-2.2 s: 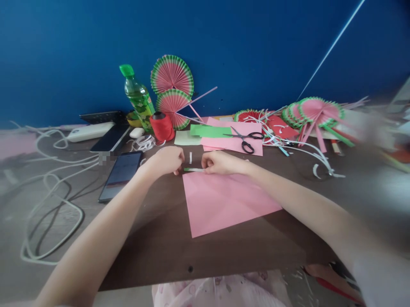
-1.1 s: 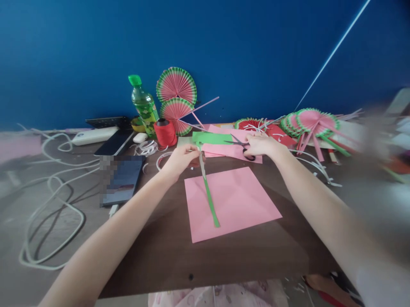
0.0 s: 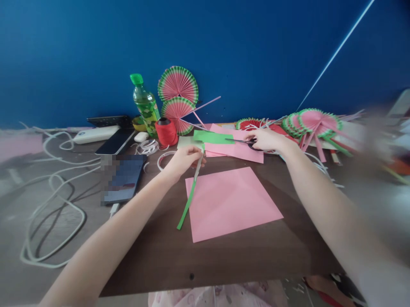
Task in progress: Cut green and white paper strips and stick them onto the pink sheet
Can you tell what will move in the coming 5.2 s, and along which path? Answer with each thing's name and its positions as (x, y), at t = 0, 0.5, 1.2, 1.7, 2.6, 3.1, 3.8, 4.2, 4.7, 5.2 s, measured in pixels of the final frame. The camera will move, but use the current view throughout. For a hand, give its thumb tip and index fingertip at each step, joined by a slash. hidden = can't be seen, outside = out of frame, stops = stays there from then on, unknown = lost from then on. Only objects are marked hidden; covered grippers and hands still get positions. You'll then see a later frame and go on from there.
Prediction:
green paper strip: (193, 189) (193, 190) (193, 193) (192, 193) (193, 193) (192, 193) (191, 193) (192, 193) (192, 189) (215, 184)
black-handled scissors: (245, 142) (230, 151) (225, 154) (225, 154) (225, 153) (225, 154) (225, 155) (226, 146) (245, 144) (251, 148)
right hand: (256, 147)/(243, 144) (229, 155)/(222, 156) (226, 161)/(212, 157) (225, 160)/(211, 155) (226, 160)/(214, 157) (225, 161)/(211, 156) (225, 162)/(212, 156) (224, 151)/(217, 147) (249, 149)/(244, 147) (210, 155)/(211, 162)

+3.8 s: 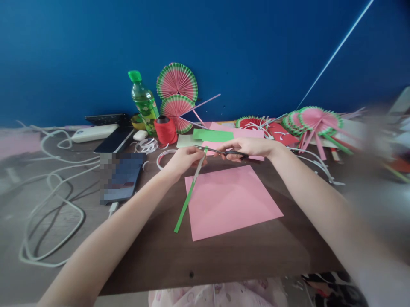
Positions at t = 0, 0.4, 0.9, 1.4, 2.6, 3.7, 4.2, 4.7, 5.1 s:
green paper strip: (190, 192) (191, 192) (191, 188) (214, 182) (223, 166) (208, 173) (214, 170) stops
black-handled scissors: (224, 153) (226, 144) (244, 142) (243, 145) stops
roll of white double-sided tape: (167, 159) (167, 159) (167, 159) (167, 159) (167, 159) (178, 156) (194, 145) (198, 149) (200, 150)
left hand: (206, 154)/(204, 158) (206, 153)/(204, 158) (200, 150)/(199, 153) (200, 148)/(197, 149) (204, 152)/(202, 149) (177, 165)/(178, 163) (191, 161)/(188, 152) (194, 164)/(203, 159) (196, 159)/(203, 161)
right hand: (224, 160)/(211, 155) (223, 150)/(216, 146) (249, 147)/(244, 145) (209, 153)/(211, 160) (207, 161)/(211, 164) (211, 171)/(208, 172) (208, 144)/(202, 136) (205, 146)/(209, 144) (208, 144)/(218, 140)

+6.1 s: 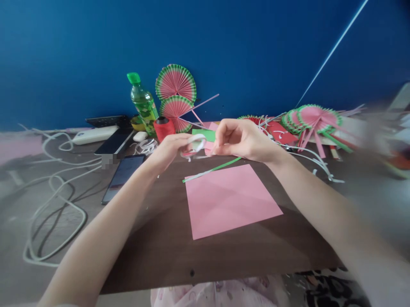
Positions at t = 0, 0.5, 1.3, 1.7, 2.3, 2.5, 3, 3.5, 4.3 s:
roll of white double-sided tape: (195, 144) (168, 157) (172, 158) stops
long white tape strip: (209, 149) (220, 127) (225, 144) (227, 150) (223, 164) (223, 171) (223, 172) (223, 173) (227, 172)
left hand: (189, 143)/(189, 151) (195, 161)/(195, 157) (199, 187)/(208, 179) (192, 173)/(199, 171) (213, 165)/(212, 172) (213, 170)/(212, 176) stops
right hand: (214, 152)/(221, 146) (228, 120)/(231, 112) (223, 167)/(220, 146) (236, 149)/(236, 145) (230, 162)/(233, 160) (231, 166)/(233, 165) (230, 170)/(231, 168) (233, 171)/(231, 169) (240, 160)/(240, 160)

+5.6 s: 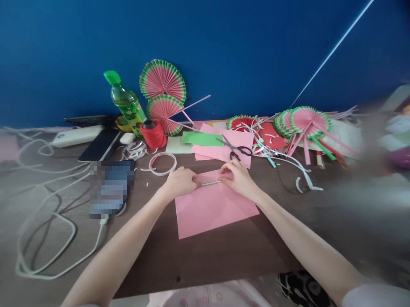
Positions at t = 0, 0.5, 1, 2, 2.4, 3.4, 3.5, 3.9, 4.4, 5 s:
green paper strip: (203, 184) (198, 181) (202, 179) (202, 179) (202, 179) (202, 179) (202, 179) (191, 180) (189, 181) (188, 181)
roll of white double-sided tape: (163, 164) (163, 163) (192, 163) (188, 166) (191, 166) (163, 163) stops
left hand: (198, 184)/(191, 188) (168, 173)/(170, 168) (191, 170)/(191, 165) (196, 176)/(197, 163) (195, 175)/(199, 167) (176, 167)/(177, 162) (189, 173)/(193, 167) (222, 187)/(223, 174) (216, 185)/(216, 172) (215, 185)/(217, 172)
right hand: (220, 178)/(221, 174) (223, 174)/(218, 177) (210, 167)/(200, 157) (201, 174)/(200, 169) (200, 171)/(199, 175) (222, 159)/(222, 158) (226, 163)/(227, 164) (229, 171)/(230, 173) (221, 168)/(220, 171) (221, 167)/(222, 171)

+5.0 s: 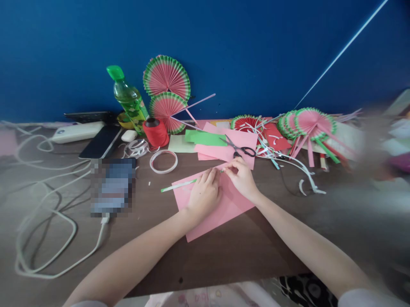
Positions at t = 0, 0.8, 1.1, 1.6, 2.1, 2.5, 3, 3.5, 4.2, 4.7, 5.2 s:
green paper strip: (192, 182) (192, 182) (192, 182) (193, 182) (193, 182) (193, 182) (193, 182) (208, 179) (201, 184) (198, 187) (197, 187)
pink paper sheet: (213, 200) (213, 200) (213, 200) (213, 200) (213, 200) (213, 200) (213, 200) (213, 200) (216, 202) (220, 206) (220, 206)
left hand: (218, 185)/(220, 172) (219, 186)/(221, 173) (219, 185)/(220, 173) (219, 185)/(219, 172) (219, 185)/(219, 172) (219, 185)/(219, 172) (218, 186)/(220, 173) (193, 171)/(205, 164) (166, 192)/(156, 176) (190, 182)/(190, 180) (190, 183)/(190, 183)
right hand: (225, 167)/(225, 171) (225, 170)/(224, 174) (225, 170)/(224, 175) (225, 170)/(225, 172) (225, 170)/(226, 172) (229, 167)/(229, 167) (228, 168)/(226, 166) (228, 168)/(220, 166) (221, 181)/(218, 180) (206, 181)/(204, 180) (205, 184)/(204, 182)

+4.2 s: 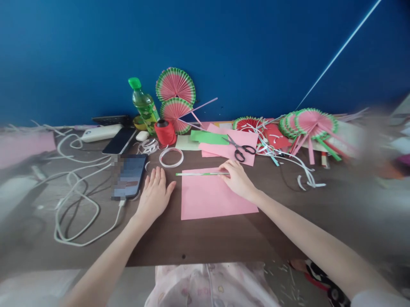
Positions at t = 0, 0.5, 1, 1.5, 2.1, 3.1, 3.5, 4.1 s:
green paper strip: (202, 174) (200, 175) (200, 176) (200, 175) (200, 176) (201, 179) (201, 179) (192, 164)
left hand: (173, 183)/(165, 170) (193, 175)/(194, 173) (194, 176)/(194, 176) (192, 175)/(193, 176) (196, 175)/(197, 178) (198, 176)/(199, 183) (196, 176)/(197, 183) (162, 163)/(163, 168)
right hand: (221, 175)/(219, 174) (208, 174)/(206, 173) (207, 177)/(206, 175) (207, 177)/(205, 175) (203, 176)/(203, 178) (205, 177)/(204, 183) (204, 177)/(202, 183) (215, 165)/(215, 169)

